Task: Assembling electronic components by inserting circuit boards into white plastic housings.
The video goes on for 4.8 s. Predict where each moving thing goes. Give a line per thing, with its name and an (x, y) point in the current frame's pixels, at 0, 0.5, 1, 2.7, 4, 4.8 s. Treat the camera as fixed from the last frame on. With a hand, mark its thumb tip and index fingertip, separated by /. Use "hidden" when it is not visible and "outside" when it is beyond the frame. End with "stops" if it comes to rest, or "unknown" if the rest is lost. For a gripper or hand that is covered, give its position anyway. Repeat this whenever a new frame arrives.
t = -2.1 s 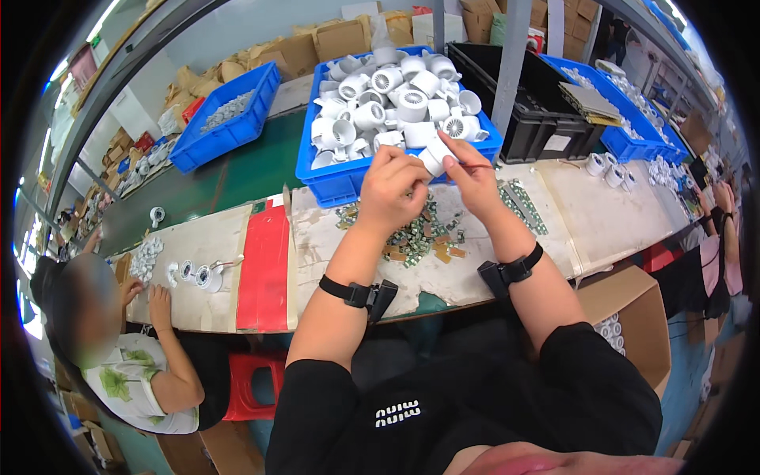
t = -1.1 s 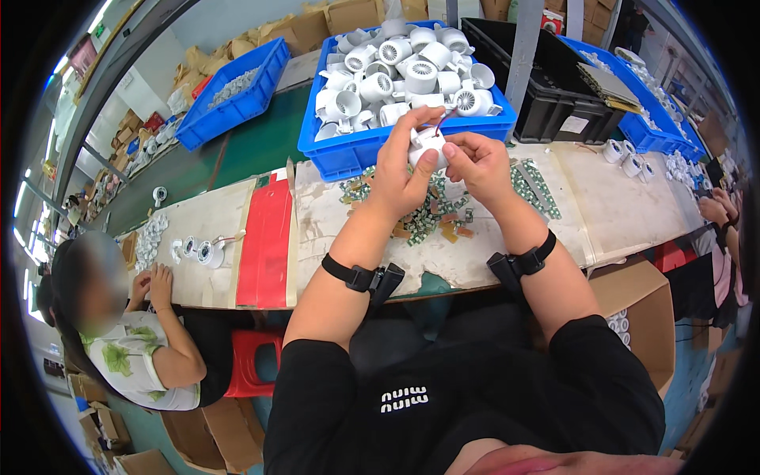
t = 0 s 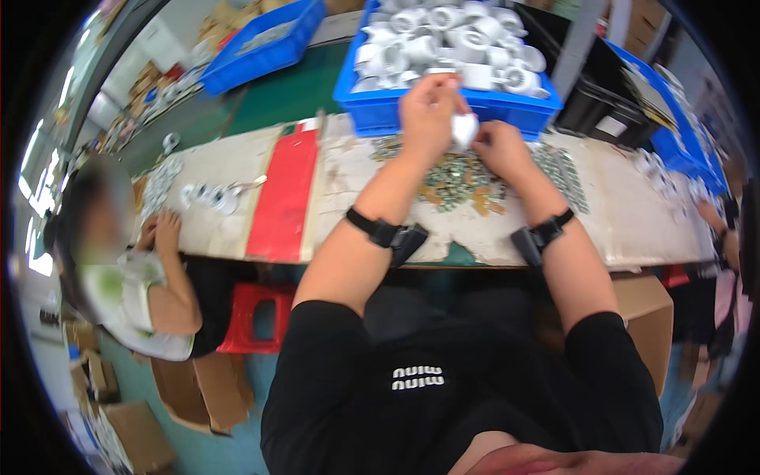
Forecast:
white plastic fan housing: (463, 129) (449, 121) (465, 121) (299, 97) stops
white motor insert with wires: hidden hidden hidden hidden (660, 177) (475, 114)
small green circuit board: hidden (505, 105) (498, 108) hidden hidden (327, 97)
left hand: (454, 84)/(460, 82) (491, 109)/(490, 108) (482, 116)/(481, 115) (326, 97)/(323, 87) (400, 60)/(382, 41) (463, 101)/(469, 86)
right hand: (476, 145)/(481, 141) (521, 106)/(518, 102) (505, 108)/(504, 107) (479, 126)/(475, 130) (647, 180)/(661, 170) (493, 150)/(490, 134)

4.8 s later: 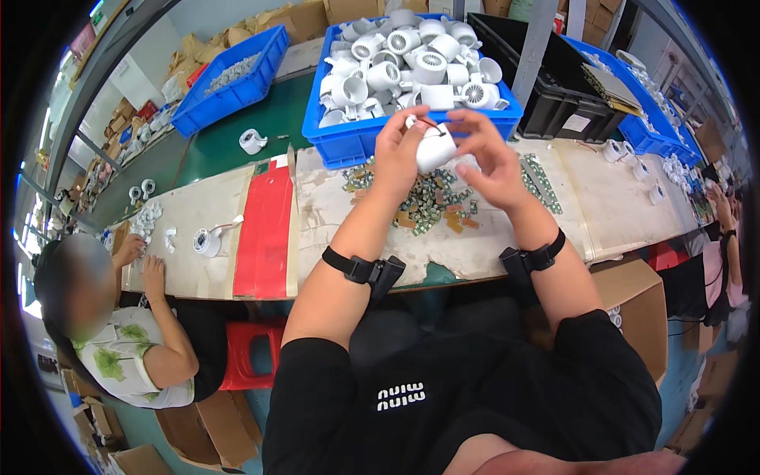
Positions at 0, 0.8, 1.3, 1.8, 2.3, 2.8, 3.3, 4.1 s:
white plastic fan housing: (435, 150) (451, 165) (431, 166) (429, 160) (430, 163) (429, 162) (438, 167) hidden
white motor insert with wires: (435, 135) (449, 157) hidden hidden hidden hidden hidden hidden
left hand: (422, 125)/(427, 109) (461, 157)/(467, 137) (417, 116)/(422, 114) (446, 145)/(444, 146) (449, 152)/(446, 150) (450, 154)/(448, 151) (456, 158)/(449, 163) (278, 106)/(278, 107)
right hand: (455, 169)/(450, 155) (459, 173)/(445, 139) (449, 180)/(454, 177) (464, 140)/(461, 140) (465, 145)/(464, 148) (465, 145)/(467, 152) (465, 150)/(468, 156) (470, 133)/(468, 122)

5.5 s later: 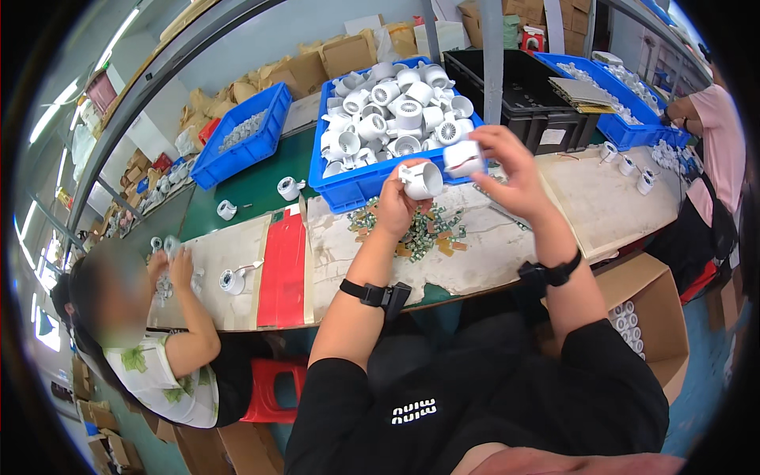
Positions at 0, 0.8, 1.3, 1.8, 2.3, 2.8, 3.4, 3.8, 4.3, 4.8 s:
white plastic fan housing: (422, 180) (432, 188) (415, 207) (429, 218) (419, 201) (423, 203) (430, 219) (430, 215) (430, 209) (422, 223)
white motor insert with wires: (463, 158) (438, 185) hidden hidden hidden hidden hidden hidden hidden hidden
small green circuit board: hidden hidden (450, 218) (450, 173) (441, 182) (444, 186) (445, 190) (442, 181) (437, 170) hidden
left hand: (402, 177)/(423, 161) (416, 184)/(421, 171) (398, 168)/(406, 164) (430, 180)/(432, 181) (438, 189)/(436, 190) (439, 193)/(437, 191) (443, 195)/(443, 196) (455, 202)/(448, 202) (437, 178)/(435, 181) (420, 220)/(402, 207)
right hand: (478, 175)/(475, 140) (443, 203)/(435, 172) (455, 219)/(452, 213) (453, 175)/(453, 167) (448, 180)/(451, 180) (451, 183)/(458, 189) (455, 192)/(464, 193) (470, 194)/(479, 195) (452, 183)/(450, 177) (430, 252)/(420, 180)

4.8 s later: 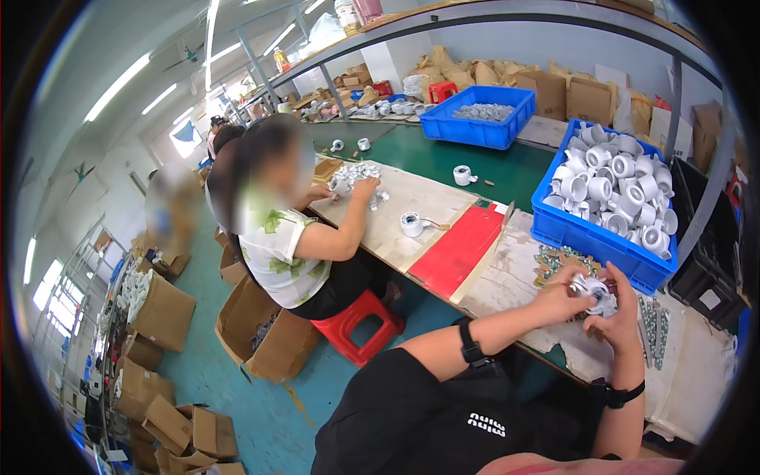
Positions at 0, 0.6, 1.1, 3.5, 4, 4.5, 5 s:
white plastic fan housing: (593, 296) (524, 190) hidden (548, 209) stops
small green circuit board: hidden hidden hidden (612, 321) (620, 301) (615, 270) (612, 274)
left hand: (590, 292)/(584, 272) (506, 175)/(494, 187) (570, 170)/(565, 162) (597, 238)/(601, 236) (604, 254)/(607, 254) (608, 272)/(609, 270) (604, 277)/(606, 275)
right hand: (580, 322)/(611, 262) (616, 281)/(630, 259) unknown

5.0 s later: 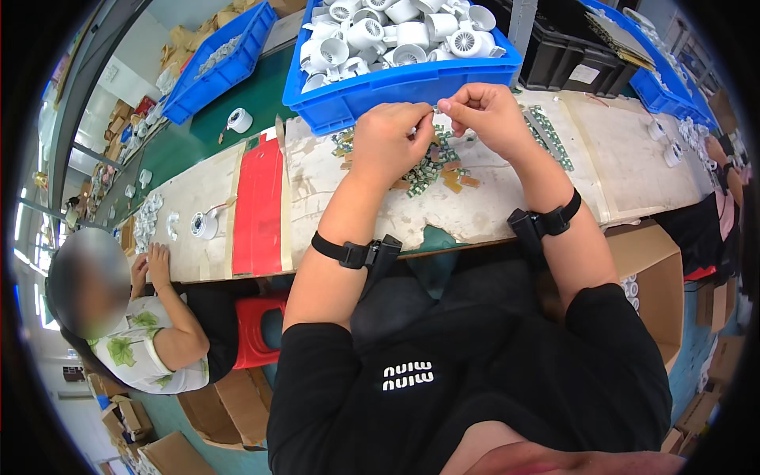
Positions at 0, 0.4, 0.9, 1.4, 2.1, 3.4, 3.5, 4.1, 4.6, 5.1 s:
white plastic fan housing: (413, 132) (408, 126) (408, 129) (422, 127) hidden (240, 118) stops
white plastic fan housing: hidden hidden hidden hidden hidden (423, 89) (421, 96) (445, 116) (431, 124) (435, 118)
white motor insert with wires: hidden hidden hidden hidden hidden hidden (606, 64) (455, 111) (444, 118) (438, 111)
left hand: (429, 118)/(430, 114) (430, 114)/(431, 116) (430, 113)/(429, 116) (433, 113)/(429, 117) (287, 87)/(285, 78) (438, 94)/(431, 67) (425, 98)/(424, 75) (427, 93)/(441, 89) (404, 84)/(433, 85) (389, 79)/(433, 85)
right hand: (441, 104)/(449, 113) (441, 105)/(448, 114) (442, 104)/(449, 114) (441, 104)/(442, 111) (458, 79)/(462, 96) unknown

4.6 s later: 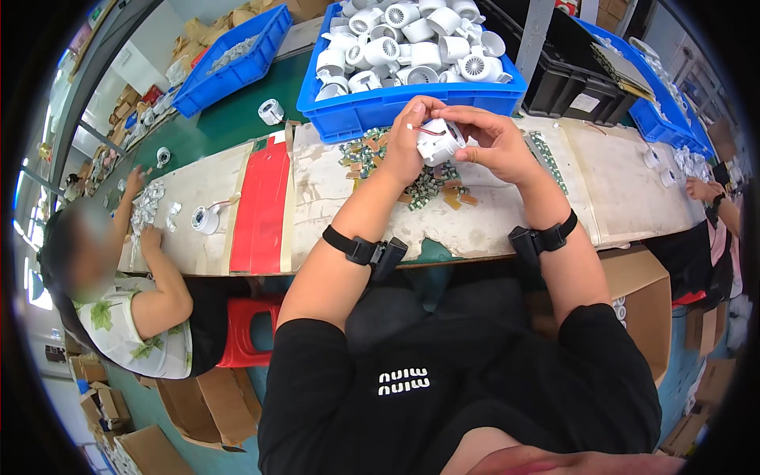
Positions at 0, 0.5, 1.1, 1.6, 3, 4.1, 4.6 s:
white plastic fan housing: (437, 142) (440, 137) (415, 140) (429, 153) (429, 139) hidden hidden
small green circuit board: hidden hidden (451, 148) (464, 111) (459, 125) (289, 66) hidden
left hand: (414, 102)/(441, 106) (401, 97)/(441, 106) (389, 97)/(403, 88) (440, 111)/(442, 110) (450, 130)/(450, 125) (285, 76)/(283, 73) (253, 81)/(250, 71)
right hand: (455, 158)/(442, 115) (444, 173)/(433, 111) (457, 152)/(453, 145) (465, 117)/(457, 107) (467, 128)/(470, 131) (474, 123)/(465, 128) (602, 114)/(607, 94)

